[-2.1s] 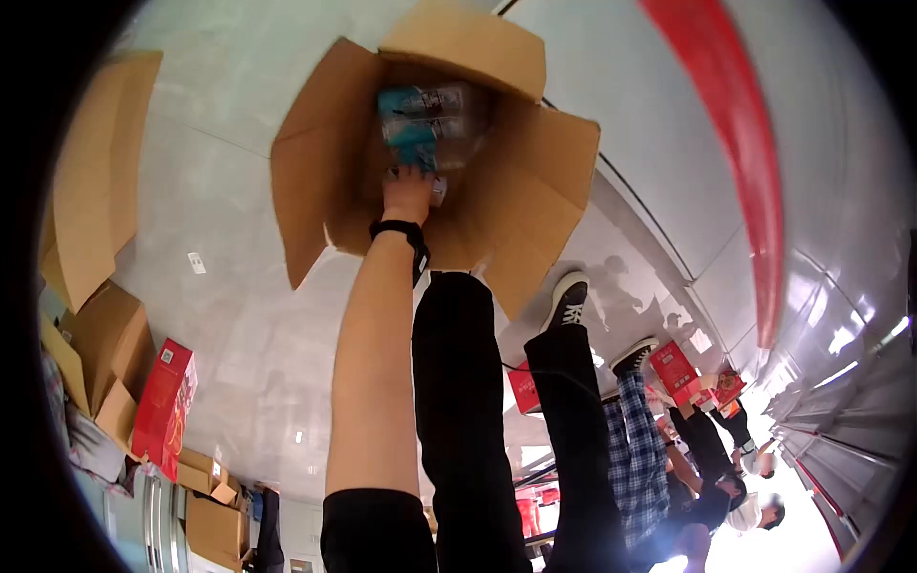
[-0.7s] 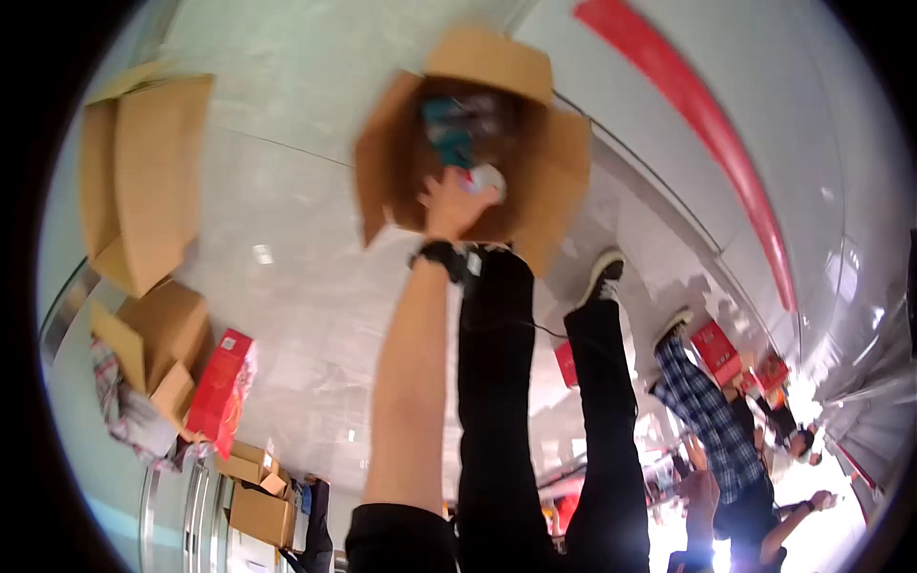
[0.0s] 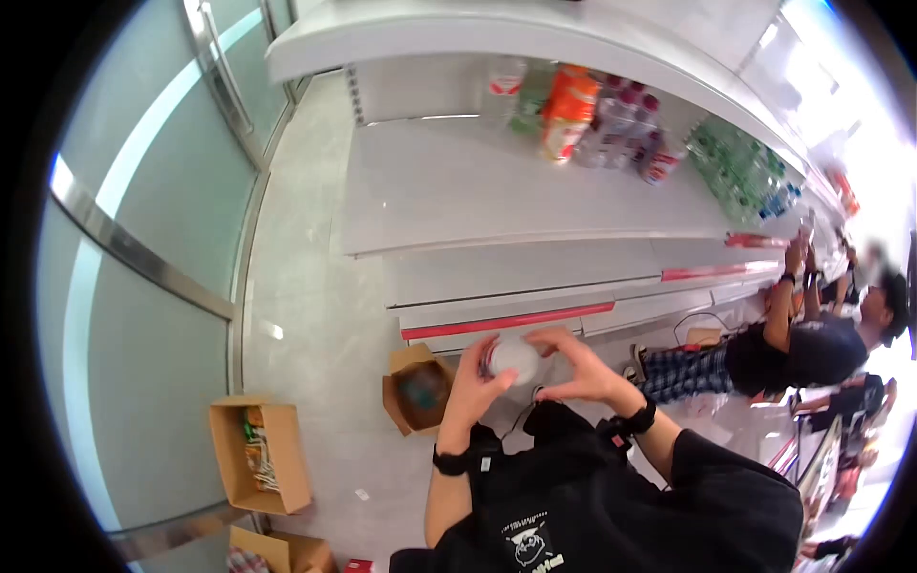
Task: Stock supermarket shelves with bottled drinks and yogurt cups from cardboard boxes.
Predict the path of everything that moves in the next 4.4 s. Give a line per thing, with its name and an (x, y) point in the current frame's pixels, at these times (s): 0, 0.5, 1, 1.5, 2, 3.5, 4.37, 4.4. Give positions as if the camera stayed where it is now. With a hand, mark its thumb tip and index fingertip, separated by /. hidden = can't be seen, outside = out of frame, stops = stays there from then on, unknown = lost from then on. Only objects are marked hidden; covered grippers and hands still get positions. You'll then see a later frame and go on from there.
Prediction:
white-lidded can with red and white label: (507, 358) (678, 294) (700, 203) (693, 195) stops
left hand: (509, 377)/(492, 344) (675, 279)/(657, 273) (613, 177)/(610, 190) (617, 175)/(613, 191) (624, 189)/(617, 196) (684, 211)/(677, 188) (690, 223)/(677, 190) (689, 222)/(676, 189)
right hand: (539, 397)/(533, 343) (671, 313)/(679, 270) (706, 203)/(706, 185) (691, 206)/(696, 179) (688, 207)/(699, 171) (703, 205)/(702, 177) (733, 189)/(719, 176) (734, 183)/(721, 171)

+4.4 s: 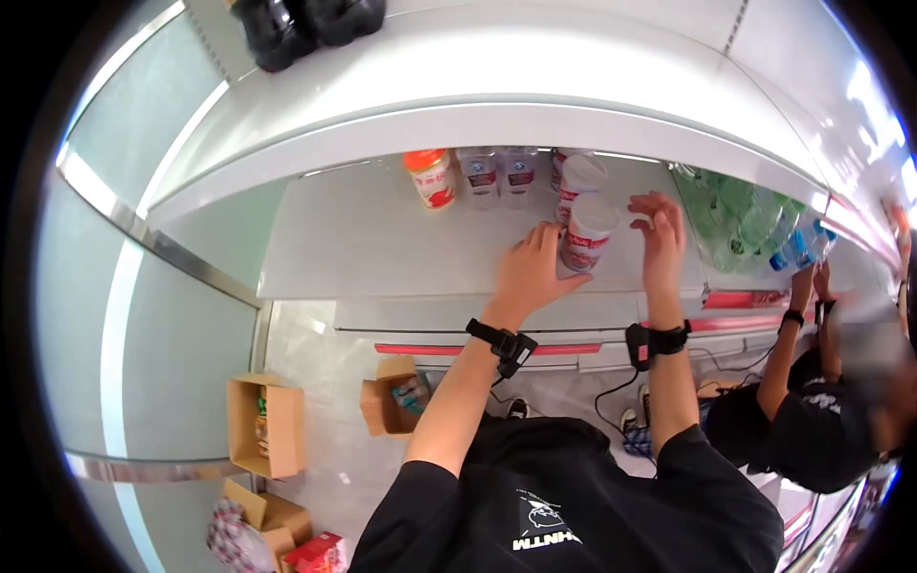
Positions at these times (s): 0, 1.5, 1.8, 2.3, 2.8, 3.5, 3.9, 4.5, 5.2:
white-lidded can with red and white label: (586, 232) (586, 227) (588, 226) (587, 228) (589, 228) (589, 228) (590, 231) (594, 231) (625, 218)
white-lidded can with red and white label: (579, 183) (579, 183) (579, 183) (579, 183) (579, 183) (579, 183) (579, 183) (587, 182) (567, 205)
metal-topped can with red and white label: (559, 165) (609, 156) (614, 158) hidden hidden hidden hidden hidden hidden
left hand: (586, 269)/(561, 225) (585, 260)/(553, 225) (585, 261)/(554, 225) (582, 257)/(558, 230) (587, 257)/(561, 236) (588, 258)/(564, 232) (575, 248)/(561, 229) (586, 176)/(603, 162) (581, 215)/(583, 173)
right hand: (660, 206)/(647, 189) (608, 131)/(612, 111) (614, 128)/(620, 110) unknown

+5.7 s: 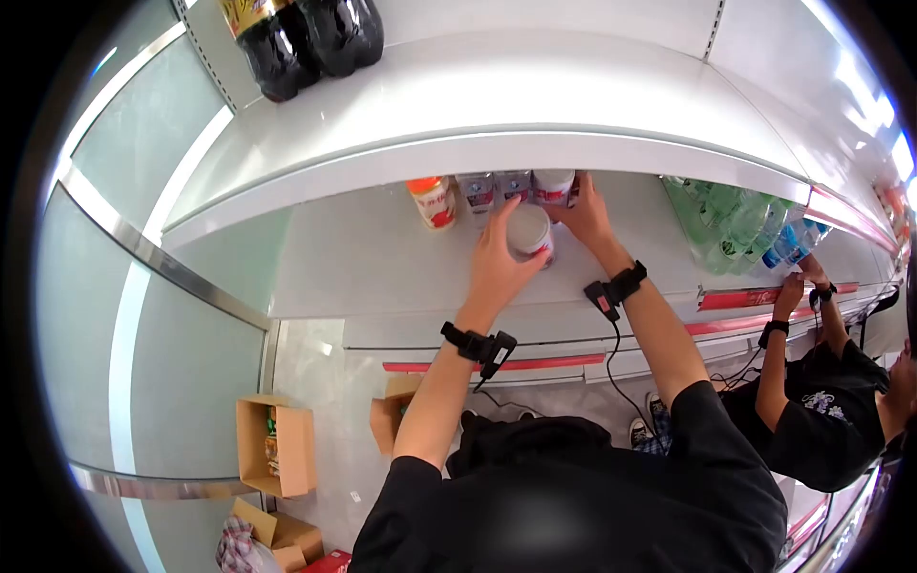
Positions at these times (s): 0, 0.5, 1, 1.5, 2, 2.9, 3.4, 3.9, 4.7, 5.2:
white-lidded can with red and white label: (529, 235) (541, 226) (577, 210) (581, 204) (584, 185) stops
left hand: (546, 247)/(516, 194) (546, 255)/(520, 215) (541, 249)/(535, 237) (543, 248)/(536, 242) (540, 245)/(534, 243) (539, 242)/(537, 242) (578, 285)/(577, 226) (449, 259)/(518, 212) (435, 230)/(453, 234) (442, 229)/(461, 236)
right hand: (546, 204)/(574, 168) (559, 253)/(559, 220) (561, 229)/(589, 201) (575, 217)/(587, 223) (578, 218)/(584, 210) (551, 252)/(549, 209) (606, 303)/(590, 234) (672, 262)/(592, 230) (610, 215)/(590, 212) (591, 149)/(589, 140)

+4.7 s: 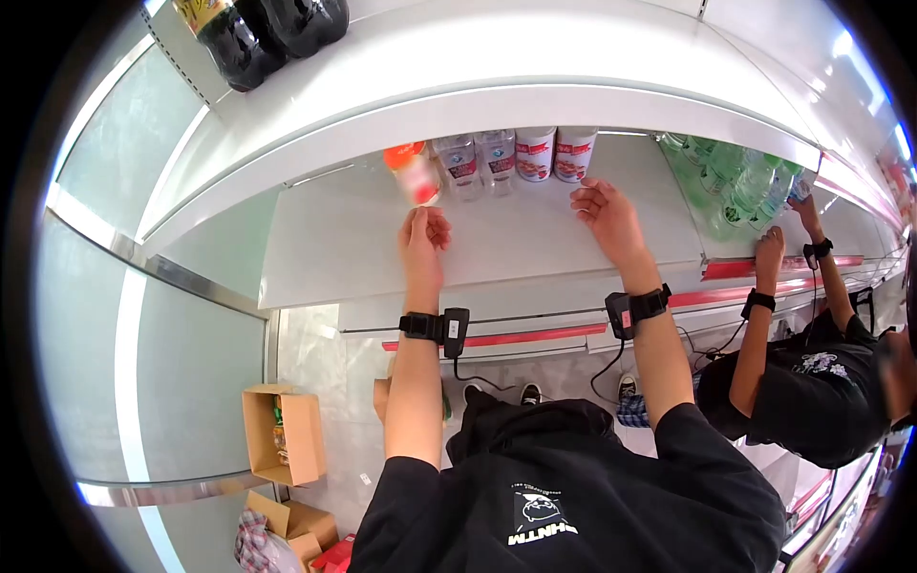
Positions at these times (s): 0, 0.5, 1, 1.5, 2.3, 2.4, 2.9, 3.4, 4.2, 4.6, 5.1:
metal-topped can with red and white label: hidden hidden hidden hidden (578, 147) (578, 166) (548, 187) (542, 172) (534, 154) stops
right hand: (605, 181)/(582, 178) (579, 110)/(577, 102) (550, 80)/(558, 68) (564, 81)/(570, 71) (604, 112)/(602, 102) (594, 139)/(594, 118) (540, 184)/(566, 138) (540, 198)/(560, 186) (535, 179)/(530, 172) (526, 178)/(522, 163) (576, 167)/(597, 121)

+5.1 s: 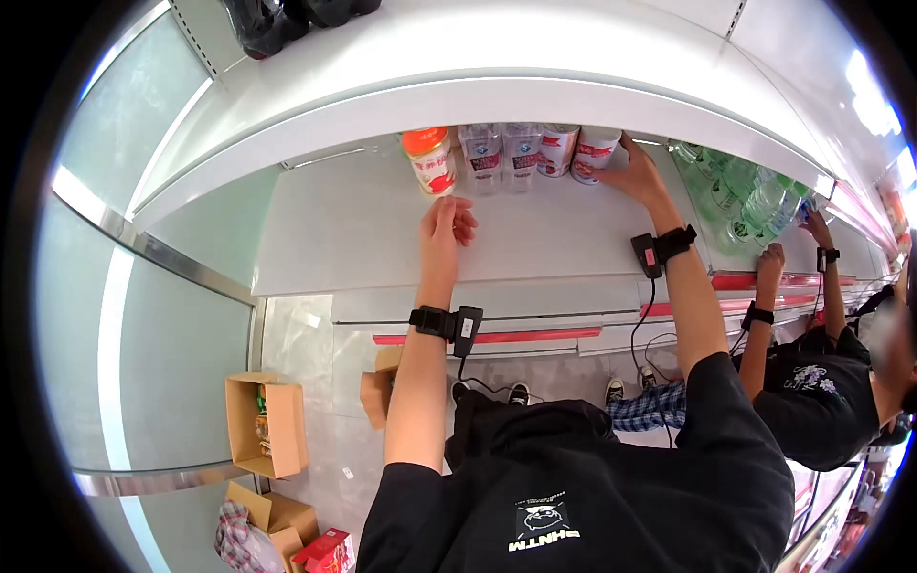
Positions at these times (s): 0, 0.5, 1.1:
right hand: (597, 171)/(619, 127) (588, 163)/(608, 121) (575, 163)/(596, 124)

